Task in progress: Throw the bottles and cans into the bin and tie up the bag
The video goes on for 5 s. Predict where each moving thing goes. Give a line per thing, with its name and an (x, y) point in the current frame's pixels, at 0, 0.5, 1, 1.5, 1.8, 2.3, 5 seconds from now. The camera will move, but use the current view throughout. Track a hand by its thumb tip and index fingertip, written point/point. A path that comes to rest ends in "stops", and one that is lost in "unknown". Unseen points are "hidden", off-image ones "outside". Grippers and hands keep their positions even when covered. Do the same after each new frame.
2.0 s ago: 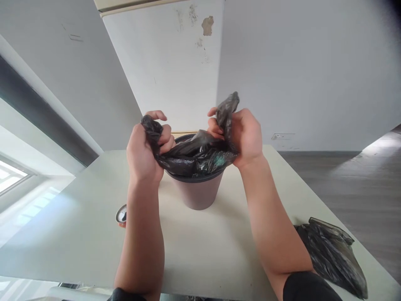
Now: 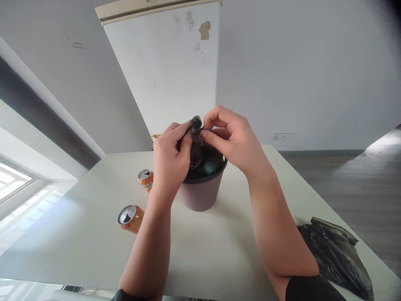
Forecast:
black trash bag with bottles: (202, 156) (202, 159) (201, 162) (197, 158) (199, 158) (201, 145) (288, 201)
left hand: (196, 133)/(201, 137) (194, 140)/(199, 151) (195, 133)/(187, 157) (172, 139)/(179, 140) (171, 138)/(177, 142) (180, 123)/(184, 112) unknown
right hand: (202, 134)/(207, 134) (204, 140)/(205, 146) (195, 144)/(206, 150) (205, 143)/(221, 151) (215, 144)/(219, 144) (211, 122)/(208, 126) (347, 228)/(344, 222)

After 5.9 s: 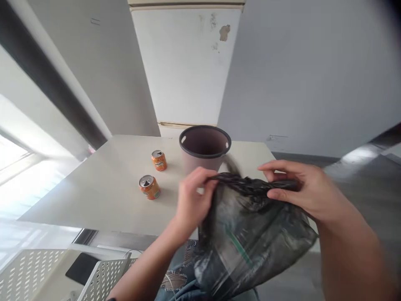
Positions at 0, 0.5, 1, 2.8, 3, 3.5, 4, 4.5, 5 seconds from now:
black trash bag with bottles: (251, 230) (172, 195) (202, 213) (221, 213) (228, 189) (206, 68) (203, 124) (211, 149) (203, 136)
left hand: (211, 180)/(218, 182) (182, 182)/(183, 182) (162, 184)/(163, 184) (159, 204)/(170, 202) (140, 180)/(161, 174) (119, 58)/outside (149, 122)/(159, 97) (181, 138)/(170, 126) (171, 146)/(168, 117)
right hand: (256, 192)/(253, 172) (205, 196)/(203, 177) (243, 179)/(244, 187) unknown

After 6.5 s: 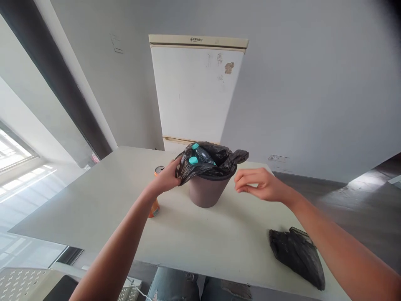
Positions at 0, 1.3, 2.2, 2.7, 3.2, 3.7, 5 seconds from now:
black trash bag with bottles: (207, 161) (200, 167) (192, 182) (192, 182) (192, 182) (192, 182) (210, 155)
orange soda can: (154, 208) (154, 208) (153, 202) (210, 167) (214, 171) stops
orange soda can: (159, 172) (159, 172) (159, 172) (159, 172) (158, 175) (204, 149) (204, 164)
left hand: (182, 180)/(188, 161) (172, 187)/(182, 190) (158, 208)/(147, 200) (161, 208)/(143, 188) (163, 173)/(154, 166) (211, 151)/(202, 132) (157, 134)/(157, 137)
right hand: (237, 187)/(235, 193) (248, 171)/(242, 165) (244, 195)/(235, 196) (196, 182)/(206, 145) (201, 156)/(202, 148) (198, 161)/(207, 141) (266, 134)/(272, 147)

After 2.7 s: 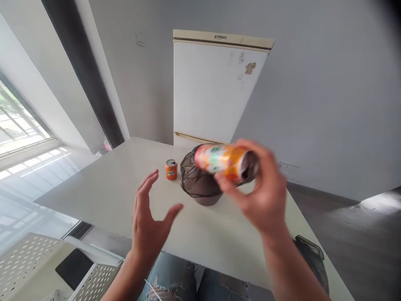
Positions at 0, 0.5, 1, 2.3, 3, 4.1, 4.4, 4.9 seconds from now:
black trash bag with bottles: (199, 178) (199, 178) (199, 178) (229, 151) (215, 152) (225, 152) (229, 156) (226, 158)
orange soda can: (171, 170) (169, 166) (225, 144) (217, 160) hidden hidden hidden hidden
left hand: (177, 195)/(163, 174) (175, 165)/(166, 158) (234, 146)/(225, 128) (176, 127)/(176, 129) (163, 114)/(169, 122) (212, 129)/(211, 135) (236, 146)/(231, 148) (227, 144)/(230, 142)
right hand: (217, 174)/(231, 140) (216, 152)/(217, 145) (217, 155)/(227, 137) (286, 136)/(292, 150) unknown

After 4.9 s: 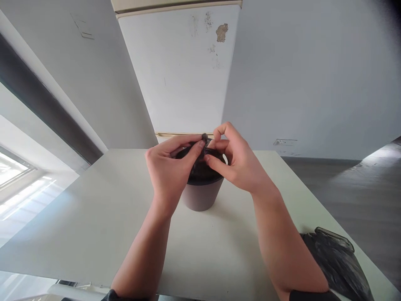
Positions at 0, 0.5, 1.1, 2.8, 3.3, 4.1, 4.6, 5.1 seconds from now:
black trash bag with bottles: (203, 166) (205, 165) (201, 160) (376, 164) (363, 194) (348, 227) (320, 254) (320, 254)
left hand: (202, 142)/(205, 138) (205, 146)/(207, 160) (182, 139)/(185, 137) (193, 150)/(194, 157) (189, 153)/(187, 152) (189, 158)/(186, 155) (177, 161)/(177, 155) (206, 171)/(206, 169)
right hand: (204, 156)/(218, 147) (215, 150)/(212, 157) (218, 145)/(226, 157) outside unknown

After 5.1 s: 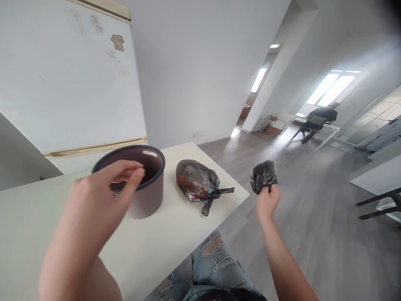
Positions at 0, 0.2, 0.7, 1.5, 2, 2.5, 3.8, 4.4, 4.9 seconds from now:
empty black trash bag: (264, 176) (220, 184) (209, 153) (195, 177) (196, 182) (205, 171) hidden (97, 168) (104, 167)
left hand: (143, 172)/(143, 172) (200, 182)/(193, 166) (172, 161)/(168, 160) (150, 150)/(151, 168) (179, 164)/(177, 160) (152, 167)/(162, 158) unknown
right hand: (262, 184)/(254, 183) (226, 189)/(218, 183) (225, 182)/(228, 181) (219, 169)/(216, 165) (206, 167)/(202, 167) (240, 157)/(236, 157) unknown

